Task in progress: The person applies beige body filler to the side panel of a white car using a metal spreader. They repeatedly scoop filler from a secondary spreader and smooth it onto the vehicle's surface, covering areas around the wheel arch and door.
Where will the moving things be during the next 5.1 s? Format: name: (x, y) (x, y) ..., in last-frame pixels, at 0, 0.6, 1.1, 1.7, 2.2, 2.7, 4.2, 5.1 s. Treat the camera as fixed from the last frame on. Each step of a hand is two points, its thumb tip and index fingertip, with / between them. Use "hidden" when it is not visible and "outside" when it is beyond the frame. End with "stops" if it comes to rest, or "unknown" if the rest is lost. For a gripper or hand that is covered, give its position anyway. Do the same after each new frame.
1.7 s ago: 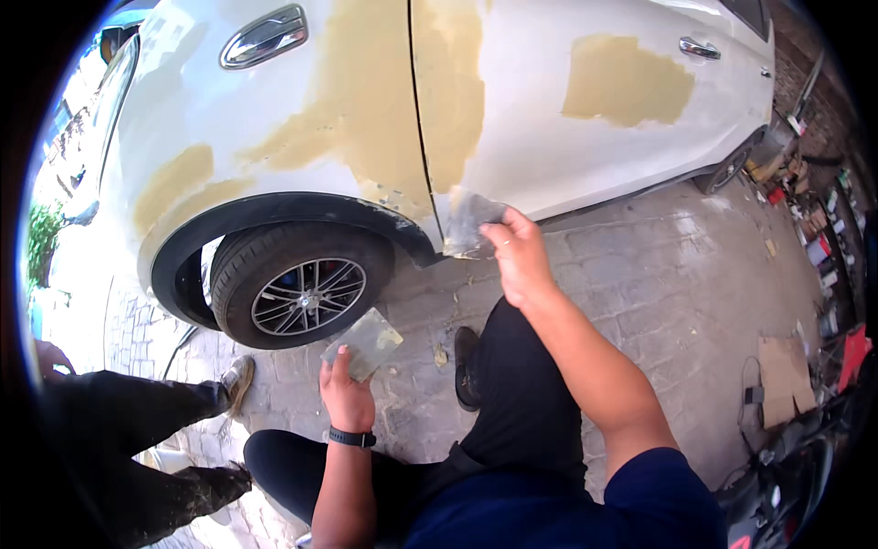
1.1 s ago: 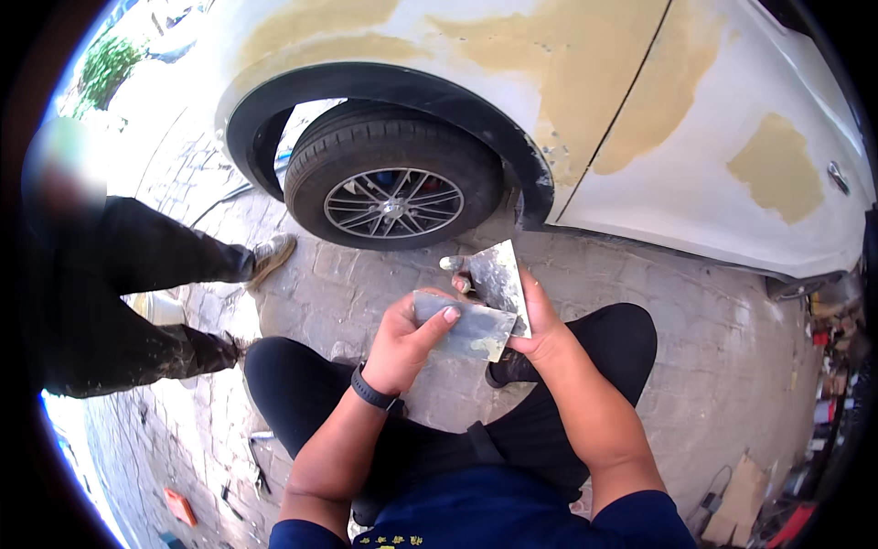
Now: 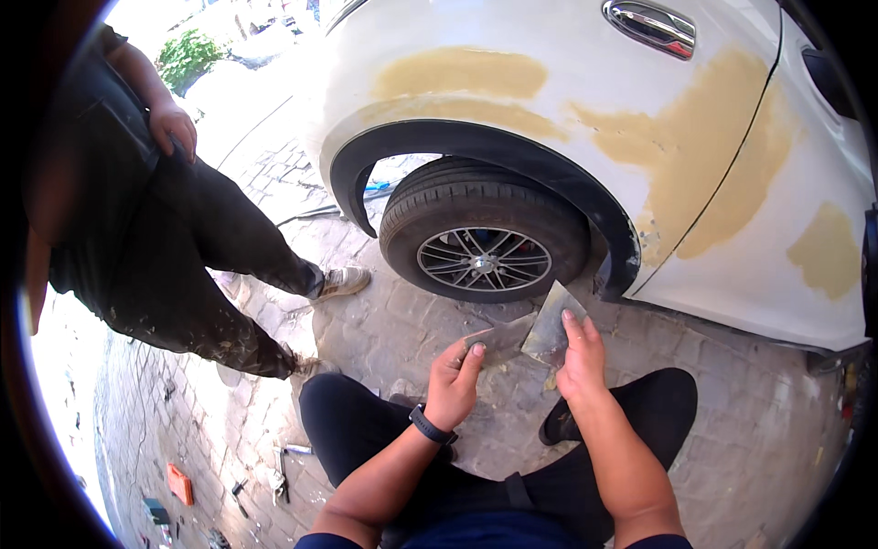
wide metal filler spreader: (553, 325) (525, 361) (551, 337) (526, 366) (554, 376) (575, 331) (560, 320) (568, 349)
narrow metal filler spreader: (499, 340) (499, 352) (504, 357) (517, 397) (522, 366) (526, 358) (515, 350) (521, 341)
left hand: (479, 349)/(485, 330) (501, 363)/(511, 341) (508, 359)/(518, 345) (515, 367)/(528, 356) (525, 360)/(527, 341) (517, 362)/(527, 342) (504, 355)/(512, 336) (520, 346)/(518, 330)
right hand: (566, 314)/(560, 307) (528, 346)/(513, 337) (561, 323)/(557, 313) (534, 358)/(529, 353) (564, 345)/(545, 336) (581, 316)/(574, 314) (570, 311)/(562, 310) (581, 332)/(566, 319)

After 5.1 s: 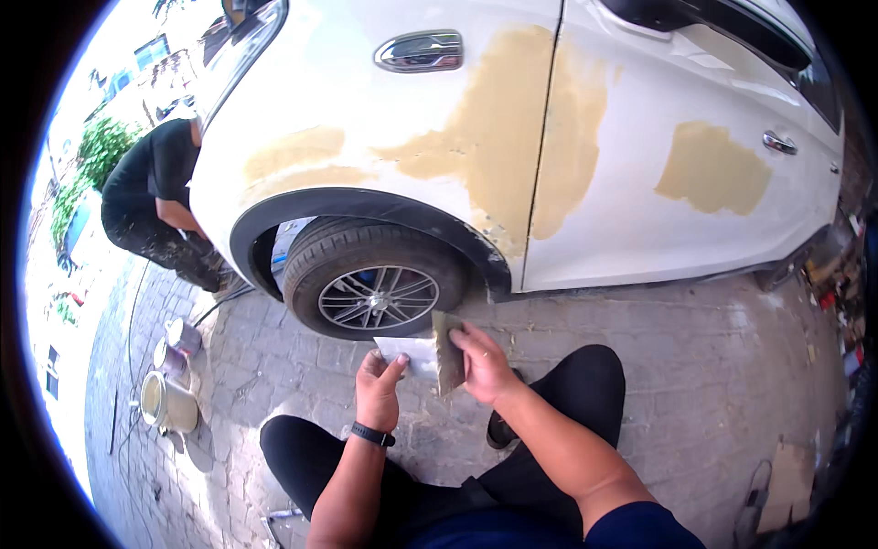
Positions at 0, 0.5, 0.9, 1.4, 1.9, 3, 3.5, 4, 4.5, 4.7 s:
wide metal filler spreader: (447, 351) (458, 340) (419, 382) (449, 354) (433, 347) (460, 340) (431, 381) (450, 349) (453, 353) (460, 345)
narrow metal filler spreader: (409, 357) (422, 366) (417, 364) (411, 362) (410, 380) (416, 375) (412, 390) (413, 372) (418, 377) (421, 369)
left hand: (407, 361)/(405, 348) (423, 385)/(425, 353) (424, 395)/(432, 369) (410, 368)/(403, 361) (405, 378)/(411, 359) (408, 370)/(423, 353) (401, 369)/(433, 357) (408, 370)/(406, 366) (411, 384)/(417, 351) (417, 386)/(419, 342)
right hand: (452, 333)/(437, 326) (461, 328)/(458, 328) (418, 374)/(415, 370) (459, 336)/(446, 333) (439, 335)/(444, 337) (464, 328)/(458, 323) (431, 365)/(419, 360) (451, 337)/(445, 335) (452, 341)/(450, 339) (463, 335)/(459, 331)

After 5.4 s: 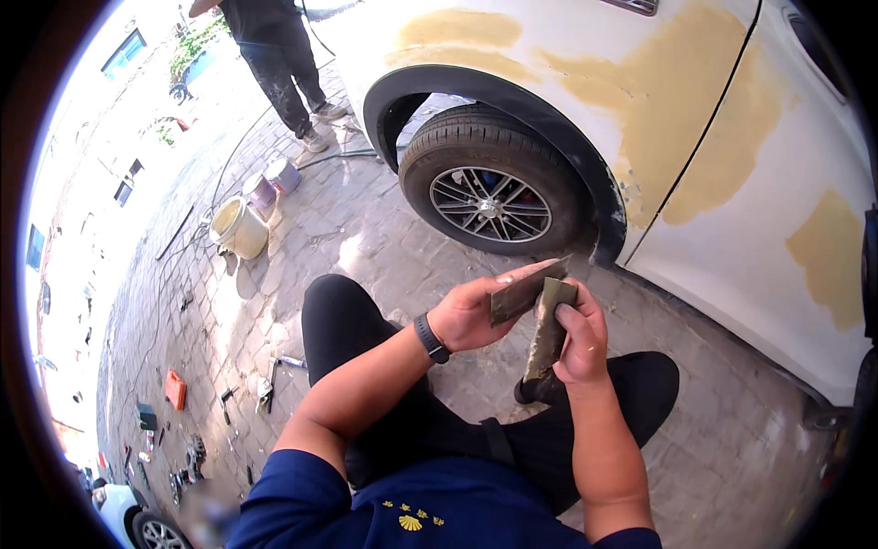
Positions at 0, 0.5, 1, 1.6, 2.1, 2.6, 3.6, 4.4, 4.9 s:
wide metal filler spreader: (549, 329) (579, 282) (519, 274) (508, 276) (538, 256) (485, 276) (517, 265) (540, 258) (481, 275)
narrow metal filler spreader: (525, 292) (528, 291) (506, 304) (484, 264) (487, 258) (490, 248) (487, 265) (499, 260) (477, 305)
left hand: (511, 283)/(555, 264) (531, 283)/(540, 269) (503, 282)/(519, 276) (481, 257)/(485, 249) (476, 257)/(492, 257) (456, 242)/(497, 249) (491, 267)/(506, 259) (497, 265)/(511, 255) (481, 284)/(502, 272)
right hand: (559, 307)/(549, 299) (598, 273)/(597, 264) (521, 273)/(522, 266) (521, 251)/(508, 242) (543, 244)/(541, 243) (494, 262)/(486, 254) (524, 254)/(525, 249) (555, 244)/(552, 239) (486, 266)/(487, 269)

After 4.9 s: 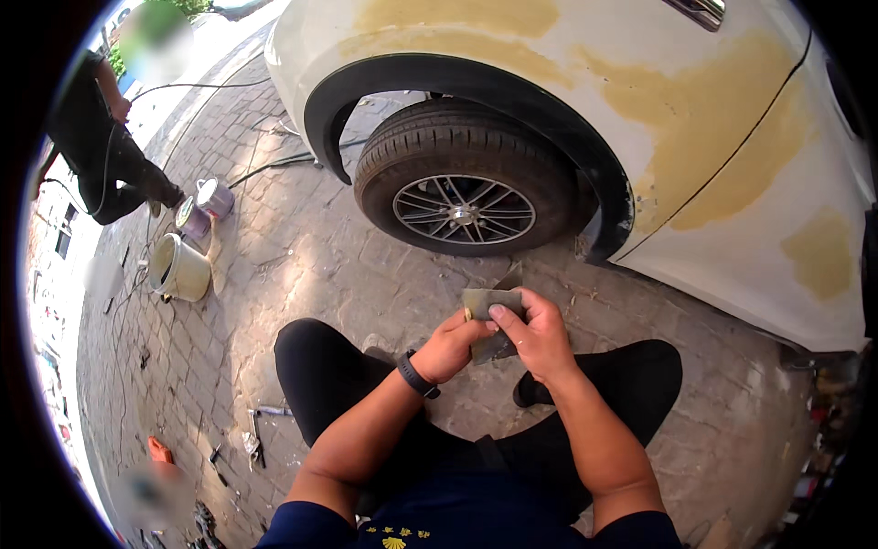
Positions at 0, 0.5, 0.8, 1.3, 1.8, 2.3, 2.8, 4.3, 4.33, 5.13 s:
wide metal filler spreader: (491, 316) (564, 268) (512, 287) (556, 285) (548, 284) (551, 284) (545, 286) (590, 287) (634, 319) (604, 401)
narrow metal filler spreader: (488, 346) (488, 319) (474, 313) (481, 277) (484, 282) (480, 278) (481, 281) (568, 337) (609, 358) (603, 404)
left hand: (490, 324)/(507, 302) (496, 308)/(488, 318) (478, 294)/(476, 305) (458, 269)/(481, 262) (461, 275)/(486, 268) (458, 274)/(484, 266) (456, 277)/(479, 269) (461, 270)/(471, 279) (458, 266)/(464, 278) (471, 271)/(478, 272)
right hand: (497, 307)/(496, 307) (605, 265)/(597, 251) (537, 295)/(535, 300) (570, 270)/(565, 263) (562, 272)/(559, 264) (562, 273)/(561, 264) (558, 274)/(555, 267) (664, 340)/(658, 324) (684, 356)/(681, 338) (584, 436)/(583, 440)

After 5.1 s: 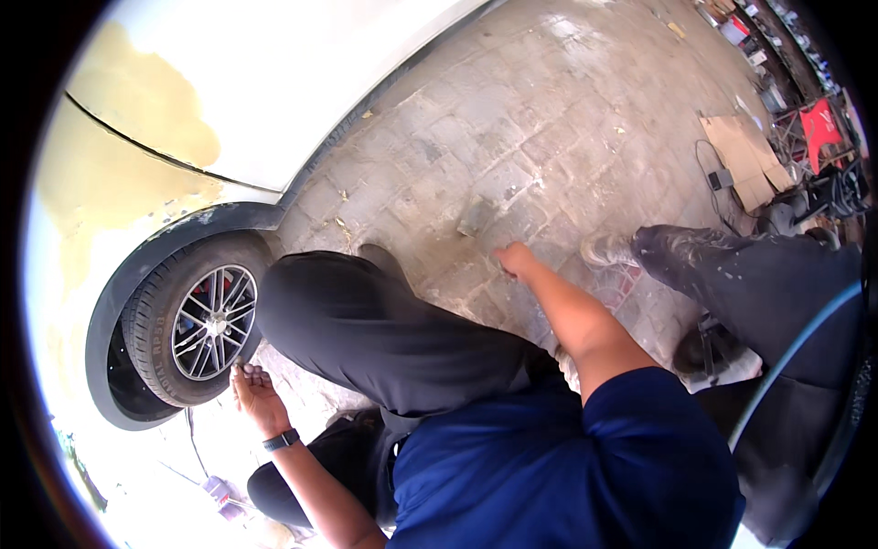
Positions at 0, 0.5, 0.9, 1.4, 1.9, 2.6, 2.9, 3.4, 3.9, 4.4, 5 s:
left hand: (232, 372)/(238, 361) (247, 378)/(256, 357) (248, 367)/(257, 346) (249, 377)/(257, 355) (257, 379)/(262, 361) (257, 382)/(260, 368) (256, 386)/(259, 372) (221, 478)/(203, 460) (271, 484)/(237, 463) (257, 467)/(239, 440) (314, 544)/(329, 546)
right hand: (492, 256)/(500, 254) (472, 255)/(480, 227) (458, 243)/(468, 217) (467, 257)/(478, 235) (465, 275)/(472, 263) (464, 259)/(472, 250) (473, 251)/(485, 253) (480, 212)/(481, 228) (249, 405)/(234, 391) (303, 356)/(300, 342) (188, 523)/(181, 501)

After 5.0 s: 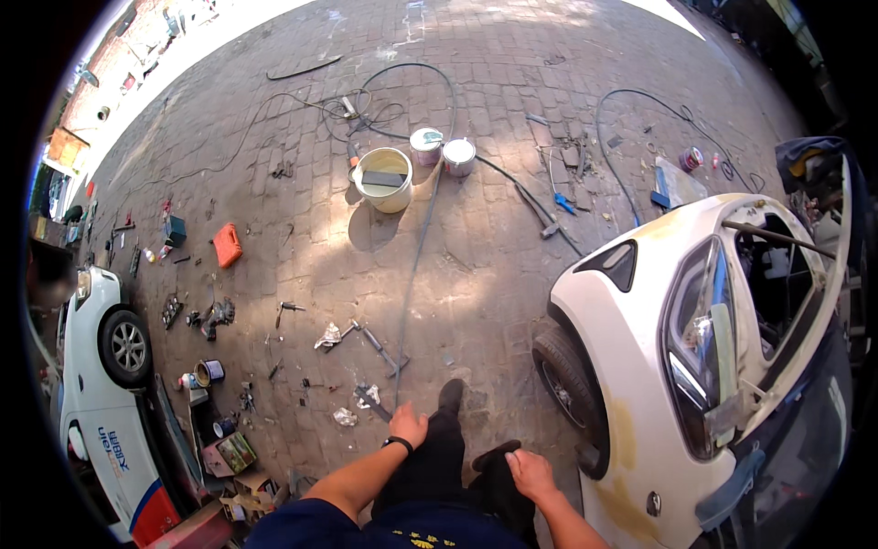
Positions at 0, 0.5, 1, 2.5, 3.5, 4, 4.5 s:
left hand: (424, 413)/(410, 400) (303, 402)/(302, 408) (268, 367)/(277, 382) (213, 93)/(212, 97) (332, 0)/(331, 3) outside outside
right hand: (507, 455)/(518, 462) (577, 396)/(585, 408) (439, 156)/(449, 149) (343, 45)/(350, 48) (385, 35)/(381, 46) (444, 21)/(436, 30) (429, 34)/(419, 39)

